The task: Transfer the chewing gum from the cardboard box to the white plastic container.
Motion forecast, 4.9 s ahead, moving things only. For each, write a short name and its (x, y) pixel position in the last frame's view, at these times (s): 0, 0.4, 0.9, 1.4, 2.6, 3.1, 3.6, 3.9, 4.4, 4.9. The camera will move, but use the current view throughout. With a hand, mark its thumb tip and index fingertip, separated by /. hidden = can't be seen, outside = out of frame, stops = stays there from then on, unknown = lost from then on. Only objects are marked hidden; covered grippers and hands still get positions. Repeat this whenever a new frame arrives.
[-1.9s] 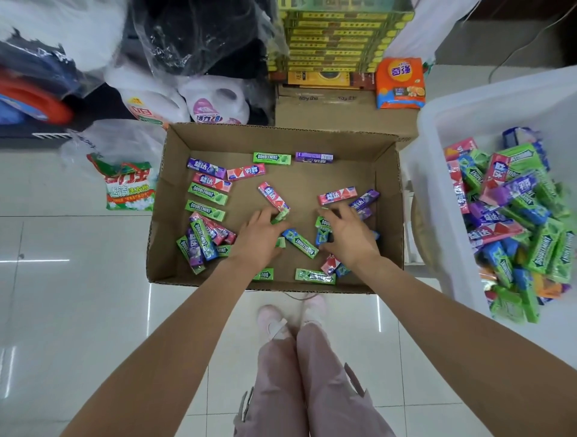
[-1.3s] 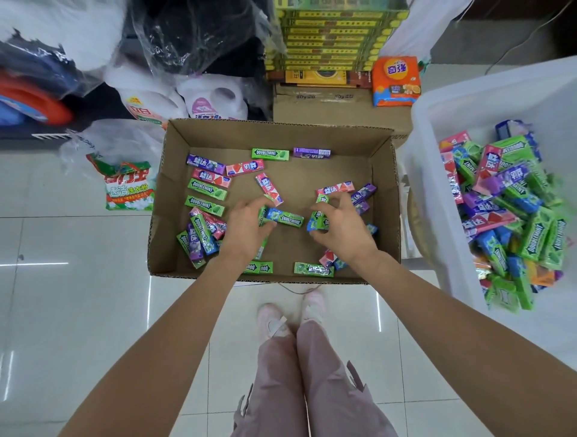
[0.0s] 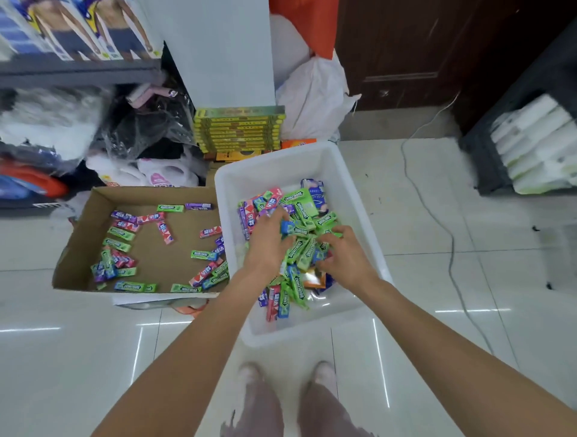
bunch of green gum packs: (295, 229) (277, 238) hidden hidden hidden hidden hidden hidden hidden hidden
bunch of green and blue gum packs: (325, 240) (300, 243) hidden hidden hidden hidden hidden hidden hidden hidden
green Doublemint gum packs: (125, 272) (125, 272) (121, 272) (118, 271) (143, 261) (156, 257) (156, 258) (153, 249) (129, 230) (195, 204)
handful of green and blue gum packs: (204, 256) (204, 256) (204, 256) (204, 256) (197, 251) (189, 256) (184, 257) (182, 252) (165, 241) (233, 227)
left hand: (292, 235)/(287, 221) (272, 232)/(271, 220) (129, 238)/(131, 229) (133, 285)/(136, 250) (145, 263)/(146, 256) (159, 261)/(160, 251) (151, 265)/(151, 254) (149, 258)/(152, 250) (136, 241)/(136, 234) (205, 218)/(205, 207)
right hand: (318, 264)/(317, 238) (300, 247)/(296, 230) (168, 242)/(165, 229) (175, 288)/(175, 253) (193, 256)/(197, 242) (189, 261)/(186, 245) (180, 263)/(182, 245) (173, 258)/(178, 240) (154, 250)/(162, 228) (222, 240)/(229, 210)

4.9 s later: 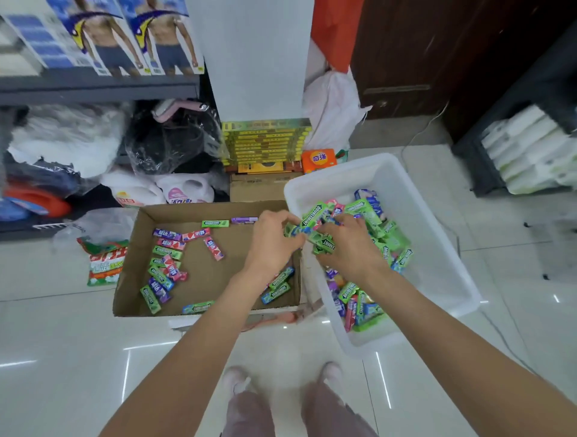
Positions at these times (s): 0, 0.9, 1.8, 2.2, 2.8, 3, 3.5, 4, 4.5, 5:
green Doublemint gum packs: (308, 219) (353, 252) hidden hidden hidden hidden hidden hidden hidden hidden
handful of green and blue gum packs: (323, 240) (388, 252) hidden hidden hidden hidden hidden hidden hidden hidden
pink and green gum packs: (170, 248) (170, 248) (170, 248) (178, 247) (188, 250) (190, 251) (196, 245) (193, 235) (288, 232) (372, 260)
pink Extra gum packs: (214, 249) (214, 249) (214, 249) (211, 246) (208, 243) (213, 244) (220, 243) (203, 233) (300, 224) (386, 261)
left hand: (304, 233)/(300, 222) (349, 252)/(346, 231) (172, 261)/(161, 240) (189, 268)/(177, 241) (180, 258)/(180, 232) (183, 257)/(186, 231) (194, 252)/(189, 239) (197, 236)/(205, 235) (289, 231)/(299, 230) (365, 263)/(360, 245)
right hand: (319, 253)/(318, 222) (379, 255)/(374, 236) (202, 261)/(199, 233) (216, 262)/(205, 240) (221, 248)/(207, 227) (220, 247)/(219, 232) (218, 253)/(230, 242) (198, 237)/(206, 234) (293, 231)/(294, 220) (375, 268)/(373, 246)

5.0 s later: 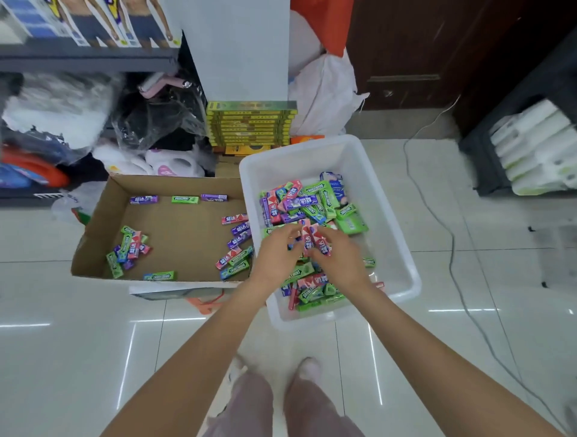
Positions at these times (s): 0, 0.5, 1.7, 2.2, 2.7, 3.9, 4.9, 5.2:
open cardboard box: (169, 230) (169, 230) (181, 229) (172, 228) stops
pink and green gum packs: (305, 237) (293, 240) hidden hidden hidden hidden hidden hidden
pink Extra gum packs: (318, 240) (306, 240) hidden hidden hidden hidden hidden hidden
bunch of mixed gum packs: (127, 250) (127, 250) (134, 246) (153, 239) (167, 236) (170, 240) (142, 232) (142, 227)
left hand: (299, 241)/(300, 223) (143, 246)/(147, 238) (69, 258)/(75, 244) (86, 251)/(91, 235) (148, 243)/(148, 240) (157, 241)/(157, 239) (125, 234)/(127, 226) (119, 228)/(133, 221)
right hand: (309, 246)/(314, 226) (192, 246)/(187, 232) (134, 261)/(117, 243) (149, 255)/(136, 241) (170, 234)/(179, 221) (167, 240)/(175, 238) (136, 231)/(141, 223) (143, 223)/(141, 216)

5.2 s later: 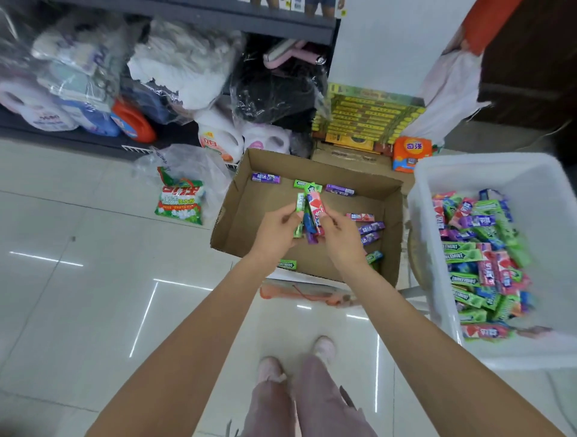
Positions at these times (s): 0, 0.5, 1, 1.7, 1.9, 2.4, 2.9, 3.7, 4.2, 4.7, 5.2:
bunch of mixed gum packs: (310, 214) (478, 221) (506, 245) (501, 248) (501, 248) hidden hidden hidden hidden hidden hidden
purple Extra gum pack: (266, 178) (266, 178) (266, 178) (266, 178) (266, 178) (266, 178) (277, 199) (302, 208) (306, 213) (343, 217) (494, 233)
green Doublemint gum pack: (307, 186) (307, 186) (307, 186) (307, 186) (307, 186) (307, 186) (303, 190) (307, 197) (303, 201) (344, 205) (492, 230)
purple gum pack: (340, 190) (340, 190) (340, 190) (340, 190) (340, 190) (340, 190) (340, 190) (338, 207) (320, 209) (352, 216) (500, 235)
left hand: (300, 213)/(312, 207) (477, 225)/(469, 203) (516, 238)/(494, 220) (417, 228)/(418, 218) (335, 212)/(331, 202) (279, 195)/(273, 181) (268, 193)/(277, 182) (302, 202)/(303, 186) (310, 208)/(306, 199) (352, 215)/(354, 207) (532, 235)/(507, 220)
right hand: (321, 212)/(311, 203) (494, 228)/(488, 205) (528, 244)/(517, 227) (455, 238)/(439, 222) (379, 228)/(366, 211) (303, 206)/(307, 192) (308, 200)/(309, 187) (346, 207)/(342, 192) (316, 203)/(319, 202) (354, 212)/(349, 204) (523, 241)/(519, 237)

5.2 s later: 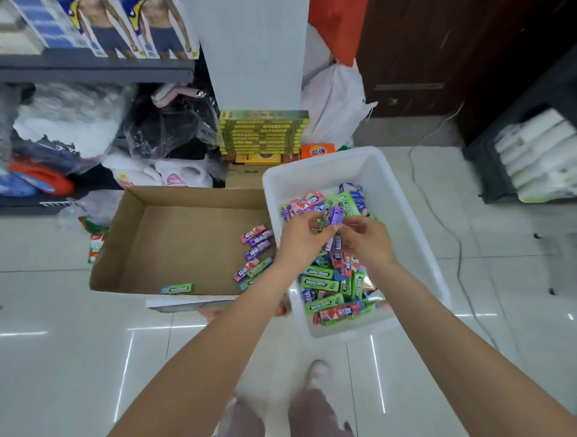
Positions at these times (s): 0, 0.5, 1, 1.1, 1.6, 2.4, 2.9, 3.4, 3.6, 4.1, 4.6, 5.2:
purple Extra gum pack: (332, 223) (304, 236) (310, 238) (310, 238) (310, 238) (310, 238) (310, 238) (310, 238) (310, 238) (310, 238) (310, 238) hidden
green and blue Doublemint gum pack: (177, 288) (177, 288) (177, 288) (177, 288) (177, 288) (204, 240) (227, 234) (222, 233) (231, 234) (231, 237) (207, 231) (239, 212)
purple Extra gum packs: (259, 244) (259, 244) (259, 244) (259, 244) (259, 244) (243, 239) (242, 238) (239, 239) (240, 240) (243, 235) (225, 230) (259, 211)
left hand: (334, 221)/(324, 211) (306, 233)/(303, 216) (183, 259)/(183, 245) (177, 266)/(175, 252) (185, 287)/(182, 264) (206, 241)/(205, 239) (229, 238)/(225, 231) (223, 236)/(222, 229) (231, 235)/(228, 228) (230, 238)/(231, 233) (209, 233)/(208, 224) (243, 211)/(242, 191)
right hand: (336, 227)/(338, 224) (331, 229)/(331, 215) (220, 253)/(219, 242) (208, 260)/(211, 247) (221, 274)/(227, 255) (239, 248)/(243, 228) (238, 244)/(247, 219) (232, 246)/(246, 218) (233, 248)/(245, 222) (241, 234)/(242, 230) (222, 233)/(219, 228) (256, 212)/(259, 187)

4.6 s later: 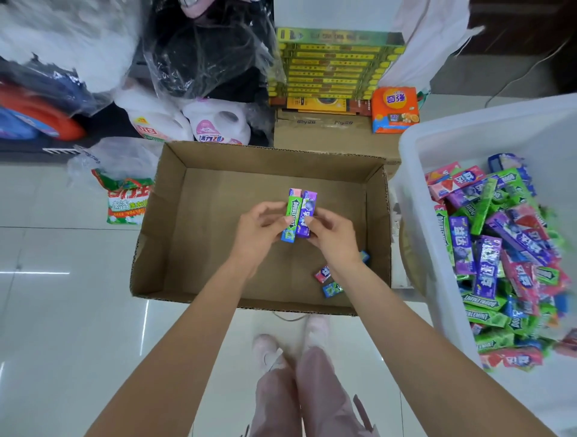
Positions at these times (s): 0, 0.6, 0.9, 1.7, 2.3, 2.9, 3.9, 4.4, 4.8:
green and blue Doublemint gum pack: (291, 218) (422, 219) (548, 260) hidden hidden hidden hidden hidden hidden
purple Extra gum packs: (307, 214) (414, 205) (507, 237) hidden hidden hidden hidden hidden hidden
pink gum pack: (323, 274) (323, 274) (323, 274) (323, 274) (327, 272) (306, 234) (291, 226) (324, 219) (504, 221)
pair of green and blue gum packs: (334, 287) (334, 287) (334, 287) (334, 287) (336, 285) (320, 246) (318, 236) (343, 208) (528, 217)
left hand: (291, 220)/(287, 206) (423, 218)/(417, 175) (558, 257)/(531, 220) (359, 277)/(347, 252) (280, 267)/(271, 224) (296, 249)/(297, 218) (288, 242)/(285, 236) (325, 231)/(332, 197) (518, 254)/(508, 202)
right hand: (308, 221)/(302, 212) (447, 220)/(454, 170) (564, 264)/(571, 212) (463, 290)/(430, 262) (330, 290)/(330, 243) (319, 250)/(321, 217) (313, 246)/(321, 234) (331, 221)/(338, 196) (525, 235)/(523, 206)

